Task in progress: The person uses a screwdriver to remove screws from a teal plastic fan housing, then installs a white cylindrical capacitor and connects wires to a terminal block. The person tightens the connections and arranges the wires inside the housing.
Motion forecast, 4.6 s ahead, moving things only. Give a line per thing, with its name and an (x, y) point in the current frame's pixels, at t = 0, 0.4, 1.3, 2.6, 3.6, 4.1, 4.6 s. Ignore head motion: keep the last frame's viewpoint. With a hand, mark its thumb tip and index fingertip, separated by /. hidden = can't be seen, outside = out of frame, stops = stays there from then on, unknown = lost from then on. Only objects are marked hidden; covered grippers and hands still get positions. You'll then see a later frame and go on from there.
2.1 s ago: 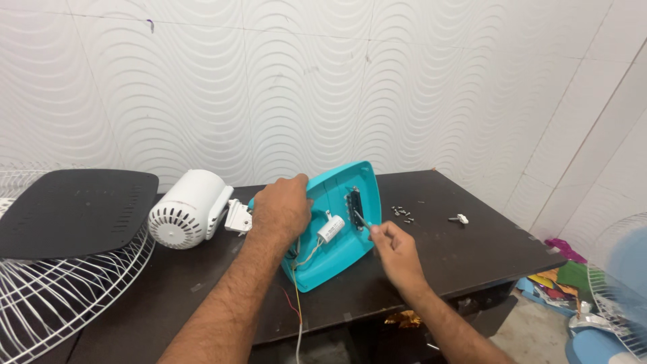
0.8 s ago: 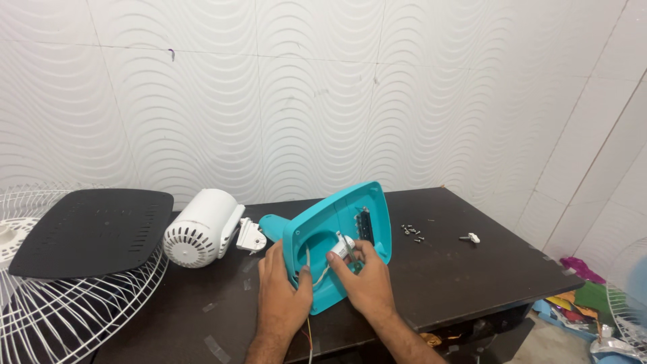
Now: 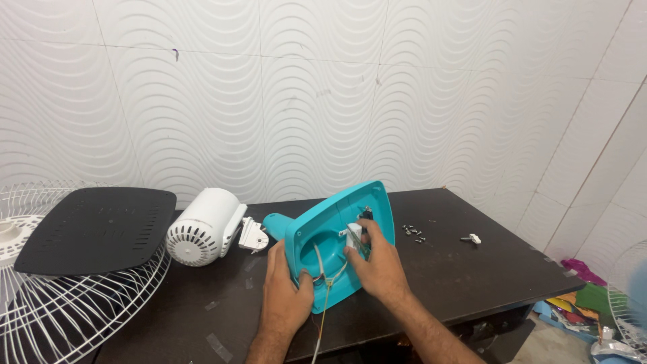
teal plastic fan base housing: (334, 245) (336, 246) (349, 247) (346, 249) (346, 247) (351, 249) (351, 250)
green-handled screwdriver: (361, 246) (359, 251) (369, 265) (365, 245) (357, 244) (371, 248) (373, 250)
left hand: (304, 272)/(290, 236) (301, 271)/(292, 238) (332, 215)/(321, 191) (332, 229)/(330, 205) (331, 232)/(330, 203) (338, 233)/(334, 208) (344, 233)/(334, 208)
right hand: (346, 249)/(358, 223) (350, 250)/(364, 219) (364, 266)/(364, 252) (372, 255)/(373, 246) (364, 251)/(367, 254) (369, 251)/(372, 247) (371, 252)/(371, 249)

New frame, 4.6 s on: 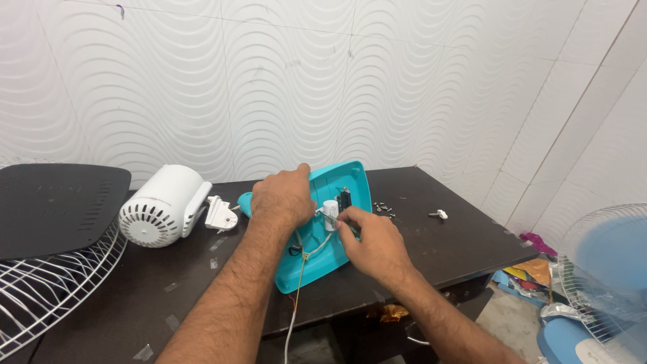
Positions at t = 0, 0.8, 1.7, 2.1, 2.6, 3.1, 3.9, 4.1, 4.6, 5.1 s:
teal plastic fan base housing: (319, 224) (320, 225) (321, 222) (321, 222) (320, 226) (318, 224) (318, 221) (312, 224) (309, 214) (297, 231)
green-handled screwdriver: (342, 223) (342, 222) (338, 221) (334, 218) (328, 216) (326, 214) (343, 236) (349, 233) (298, 292) (330, 268)
white power cord with red and yellow wire ends: (295, 312) (295, 312) (295, 312) (295, 312) (295, 312) (295, 312) (295, 312) (295, 312) (296, 313) (336, 298)
left hand: (312, 207)/(301, 182) (310, 209)/(300, 184) (307, 204)/(301, 181) (310, 205)/(302, 183) (309, 205)/(304, 180) (310, 205)/(303, 179) (311, 204)/(300, 177) (322, 199)/(301, 167) (281, 225)/(270, 213) (245, 222)/(248, 215)
right hand: (339, 226)/(339, 223) (339, 226)/(339, 225) (337, 224)/(339, 223) (337, 222)/(342, 221) (335, 221)/(342, 223) (333, 217)/(337, 222) (333, 235)/(338, 244) (345, 236)/(349, 258) (286, 309)/(311, 299) (320, 279)/(320, 281)

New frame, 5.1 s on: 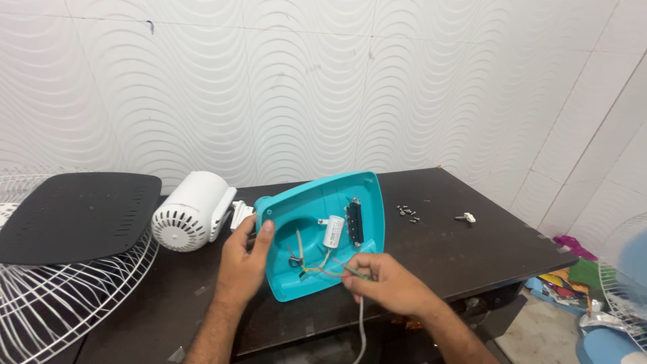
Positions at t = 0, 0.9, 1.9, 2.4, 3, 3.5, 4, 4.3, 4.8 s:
green-handled screwdriver: (354, 271) (320, 268) (305, 262) (302, 252) (311, 262) (306, 251) (318, 252) (321, 258) (320, 240)
white power cord with red and yellow wire ends: (361, 301) (270, 258) (284, 271) (268, 253) (288, 303) (292, 284) (301, 287) (304, 300) (298, 284)
left hand: (270, 224)/(273, 217) (270, 264)/(273, 268) (284, 269)/(281, 277) (261, 254)/(258, 262) (297, 293)/(280, 287) (293, 284)/(282, 292) (300, 293)/(286, 290) (304, 284)/(298, 280) (297, 261)/(291, 250)
right hand: (344, 281)/(344, 284) (305, 274)/(297, 266) (293, 268)/(287, 260) (288, 256)/(284, 257) (297, 262)/(295, 247) (290, 255)/(286, 259) (303, 257)/(295, 252) (305, 257)/(301, 249) (307, 247)/(306, 237)

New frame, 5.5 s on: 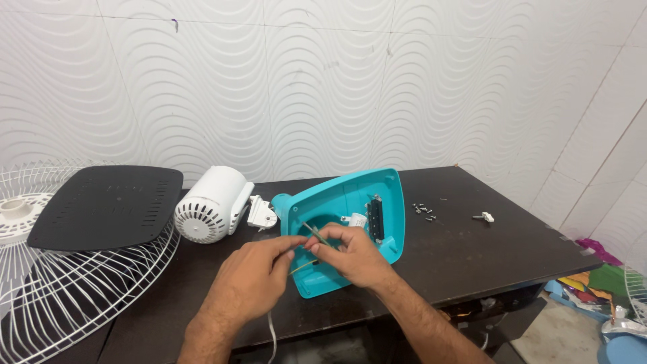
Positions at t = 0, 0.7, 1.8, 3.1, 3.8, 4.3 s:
white power cord with red and yellow wire ends: (293, 272) (299, 271) (310, 270) (288, 286) (303, 288) (309, 275)
left hand: (293, 255)/(303, 242) (300, 248)/(294, 251) (306, 267)/(301, 259) (293, 255)/(289, 257) (301, 254)/(298, 259) (301, 251)/(301, 253)
right hand: (314, 247)/(309, 249) (312, 246)/(309, 246) (317, 243)/(314, 237) (306, 247)/(298, 242) (309, 250)/(307, 247) (310, 251)/(310, 246)

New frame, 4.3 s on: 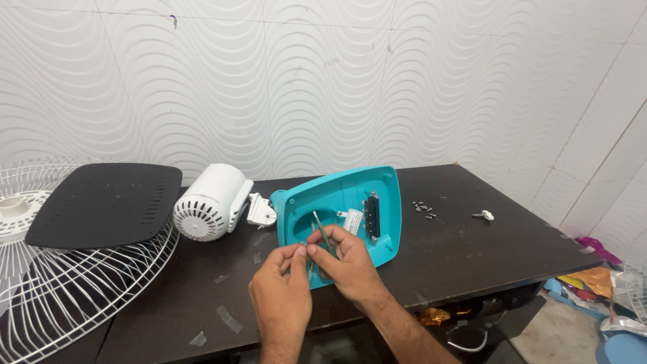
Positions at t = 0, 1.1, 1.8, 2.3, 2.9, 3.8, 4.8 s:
green-handled screwdriver: (327, 238) (330, 241) (320, 259) (319, 246) (324, 242) (323, 241) (319, 238)
white power cord with red and yellow wire ends: (309, 273) (316, 278) (306, 252) (306, 249) (313, 296) (315, 304) (312, 306)
right hand: (310, 249)/(310, 245) (311, 246)/(314, 242) (303, 266)/(306, 247) (304, 248)/(311, 240) (310, 250)/(314, 244) stops

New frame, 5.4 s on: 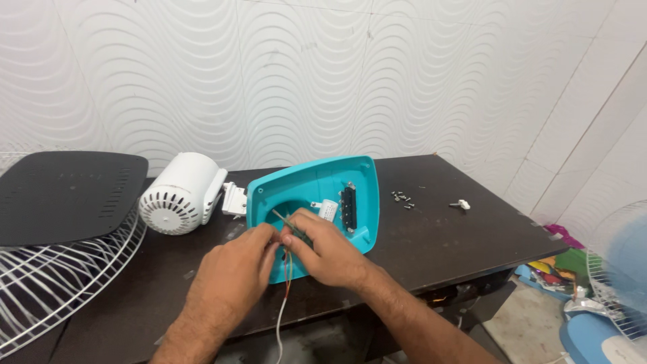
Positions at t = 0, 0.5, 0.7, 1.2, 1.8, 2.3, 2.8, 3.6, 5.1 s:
left hand: (277, 248)/(273, 240) (276, 241)/(268, 247) (276, 240)/(269, 250) (282, 246)/(275, 241) (279, 245)/(274, 238) (281, 239)/(275, 242) (284, 245)/(278, 238) (284, 243)/(273, 246) (285, 237)/(277, 238)

